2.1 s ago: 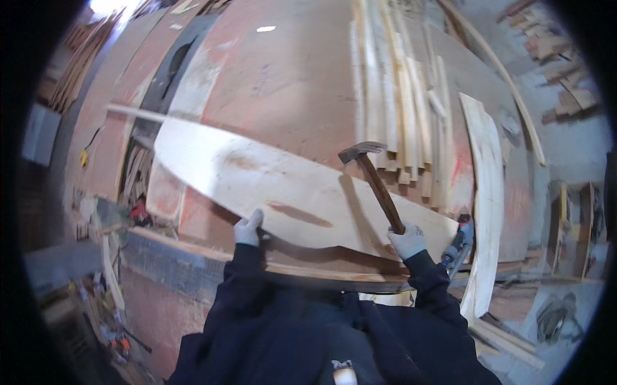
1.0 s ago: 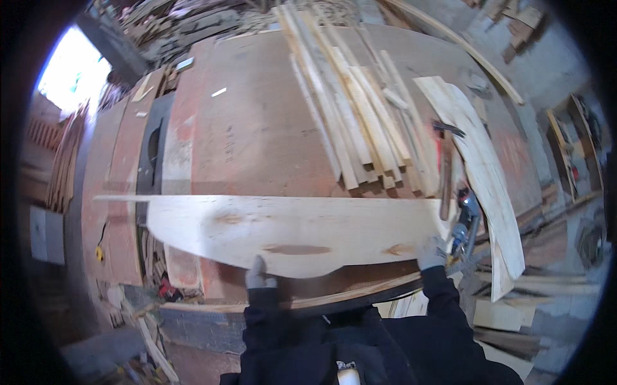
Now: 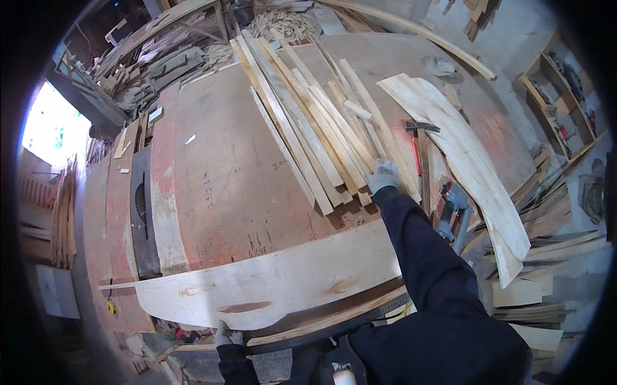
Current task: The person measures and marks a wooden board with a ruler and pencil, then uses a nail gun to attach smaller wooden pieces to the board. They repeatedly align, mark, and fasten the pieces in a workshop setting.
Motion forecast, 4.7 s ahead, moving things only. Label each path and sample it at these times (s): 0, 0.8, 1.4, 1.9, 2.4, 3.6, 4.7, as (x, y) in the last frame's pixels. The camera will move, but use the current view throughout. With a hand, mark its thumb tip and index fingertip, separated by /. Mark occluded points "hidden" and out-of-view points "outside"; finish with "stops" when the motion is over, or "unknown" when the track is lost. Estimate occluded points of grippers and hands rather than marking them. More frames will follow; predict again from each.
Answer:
curved plywood board with edge strip: (273, 282) (273, 279) (246, 260) (241, 262) (247, 264) stops
wooden strip with angled end: (345, 125) (359, 172) (322, 232) (306, 258) (306, 298) (302, 288) (301, 275)
left hand: (218, 320)/(218, 313) (230, 316)/(238, 307) (205, 301)/(212, 295) (223, 309)/(211, 296) (243, 313)/(241, 304) (246, 308)/(244, 301) (268, 280)/(281, 273)
right hand: (367, 173)/(378, 164) (412, 209)/(405, 211) (399, 242)/(392, 246) (404, 254)/(400, 253) (385, 262)/(383, 267) (383, 262)/(382, 255) (400, 221)/(394, 225)

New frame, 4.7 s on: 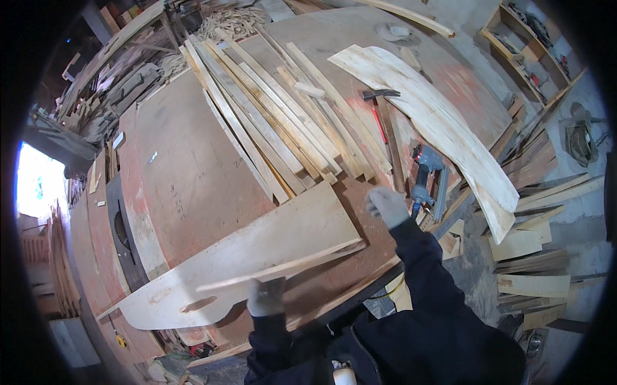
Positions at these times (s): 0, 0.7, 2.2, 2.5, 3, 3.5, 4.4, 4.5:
wooden strip with angled end: (281, 269) (267, 267) (269, 235) (267, 234) (225, 255) (178, 276) (170, 273) (168, 274)
square-ended wooden strip: (320, 120) (318, 111) (259, 223) (255, 220) (206, 244) (159, 272) stops
left hand: (251, 279)/(263, 270) (236, 269)/(245, 265) (235, 216)/(250, 213) (235, 216)/(254, 214) (208, 245)/(217, 240) (173, 286)/(178, 280) (169, 279)/(161, 262) (170, 278)/(162, 261)
right hand: (372, 194)/(367, 199) (354, 163)/(361, 155) (326, 248)/(316, 244) (328, 252)/(320, 245) (294, 272)/(298, 252) (225, 284)/(229, 268) (207, 231)/(202, 226) (204, 232)/(198, 227)

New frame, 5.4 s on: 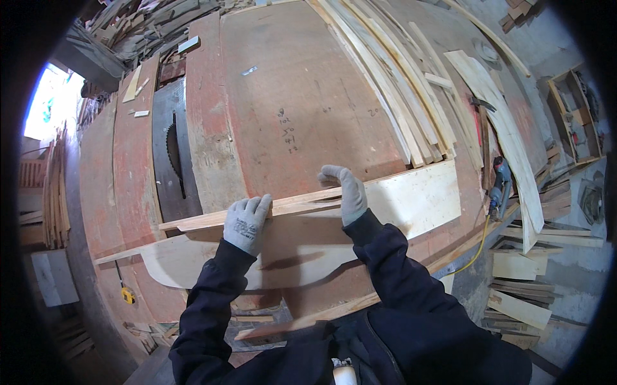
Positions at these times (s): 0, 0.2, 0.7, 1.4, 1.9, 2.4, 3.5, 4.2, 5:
wooden strip with angled end: (270, 214) (270, 211) (252, 178) (283, 165) stops
square-ended wooden strip: (253, 209) (250, 207) (245, 172) (271, 161) (273, 159) (268, 156) stops
yellow tape measure: (128, 295) (128, 295) (128, 295) (128, 295) (128, 295) (128, 295) (132, 291) (175, 332) (255, 382)
left hand: (264, 222)/(269, 197) (264, 218)/(267, 194) (262, 180)/(261, 157) (293, 169)/(297, 149) (288, 172)/(286, 146) (268, 306)/(256, 299) (134, 286)/(128, 279) (198, 324)/(182, 324) (257, 377)/(240, 376)
right hand: (344, 170)/(323, 171) (340, 166)/(323, 166) (336, 173)/(340, 161) (332, 186)/(338, 176) (332, 184)/(335, 179) (341, 184)/(339, 177) (340, 182)/(345, 179) (469, 139)/(472, 137) (462, 123)/(465, 128)

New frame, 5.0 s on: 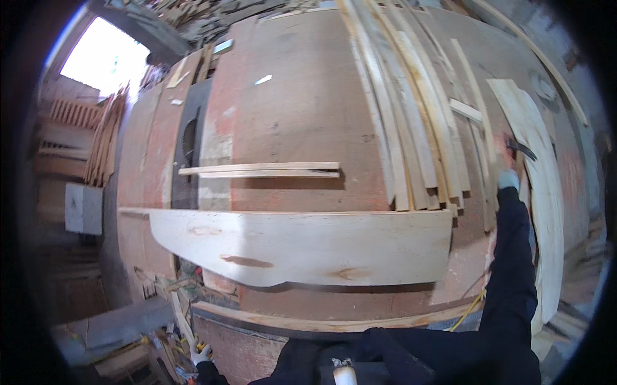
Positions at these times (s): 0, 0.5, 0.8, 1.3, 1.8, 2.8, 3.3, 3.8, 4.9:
yellow tape measure: (202, 347) (201, 347) (199, 341) (195, 329) (190, 311) (261, 330) (218, 282) (250, 306) (214, 311)
red carpenter pencil: (501, 171) (497, 166) (488, 161) (490, 175) (486, 204) (283, 332) (382, 348) (277, 299) (389, 313)
left hand: (208, 346)/(195, 339) (208, 345)/(196, 340) (200, 336)/(193, 330) (194, 336)/(191, 330) (183, 312)/(184, 299) (274, 331)/(283, 316) (223, 281)/(221, 278) (259, 294)/(261, 293) (215, 271)/(212, 271)
right hand: (499, 168)/(501, 174) (490, 170)/(494, 173) (485, 170)/(487, 174) (490, 184)/(496, 173) (486, 217)/(485, 201) (277, 325)/(280, 320) (379, 323)/(373, 332) (263, 293)/(268, 292) (398, 289)/(387, 295)

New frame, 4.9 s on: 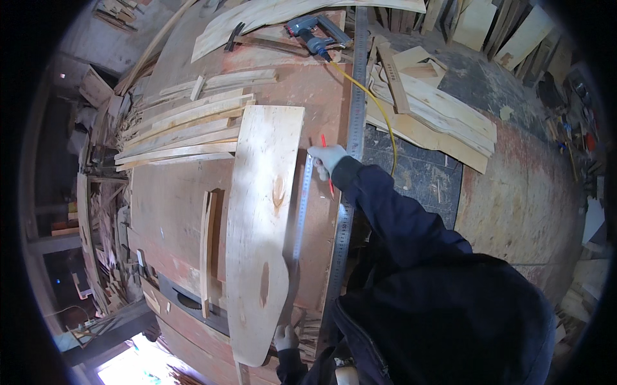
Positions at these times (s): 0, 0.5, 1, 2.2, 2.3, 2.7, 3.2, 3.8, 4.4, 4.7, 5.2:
yellow tape measure: (287, 332) (289, 305) (289, 307) (287, 305) (287, 305) (304, 278) (301, 272) (273, 308) (237, 343) (219, 347) (207, 338)
red carpenter pencil: (327, 164) (317, 159) (308, 156) (327, 155) (328, 153) (327, 173) (286, 223) (269, 293) (235, 198) (234, 168) (223, 166)
left hand: (291, 324)/(291, 326) (295, 305)/(294, 304) (294, 306)/(293, 304) (291, 295)/(293, 299) (294, 294)/(296, 297) (311, 267)/(311, 267) (295, 263)/(299, 261) (272, 305)/(262, 293) (245, 331)/(247, 332) (228, 337)/(231, 340) (213, 329)/(216, 332)
right hand: (304, 154)/(311, 165) (304, 158)/(307, 163) (296, 160)/(300, 166) (309, 148)/(313, 151) (310, 145)/(315, 149) (306, 171)/(310, 178) (283, 235)/(295, 234) (271, 304)/(275, 304) (226, 204)/(234, 204) (220, 171)/(226, 170) (220, 173)/(226, 174)

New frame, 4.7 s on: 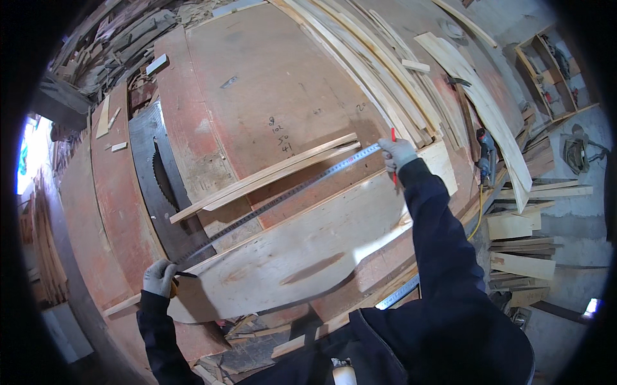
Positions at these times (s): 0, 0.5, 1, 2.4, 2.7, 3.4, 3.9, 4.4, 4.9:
yellow tape measure: (172, 285) (157, 254) (155, 251) (158, 249) (159, 251) (186, 289) (198, 297) (198, 296) (223, 299)
red carpenter pencil: (394, 156) (378, 135) (370, 131) (376, 134) (395, 131) (245, 169) (240, 179) (240, 178) (272, 163)
left hand: (174, 267)/(173, 273) (159, 237)/(157, 244) (160, 236)/(156, 243) (163, 232)/(160, 237) (164, 233)/(161, 236) (193, 277)/(192, 279) (204, 284)/(205, 288) (205, 283)/(205, 288) (229, 292)/(231, 294)
right hand: (380, 140)/(383, 145) (367, 134)/(367, 140) (362, 136)/(367, 142) (368, 133)/(371, 137) (380, 116)/(380, 125) (240, 162)/(238, 171) (233, 172)/(233, 180) (234, 172)/(232, 180) (264, 174)/(263, 159)

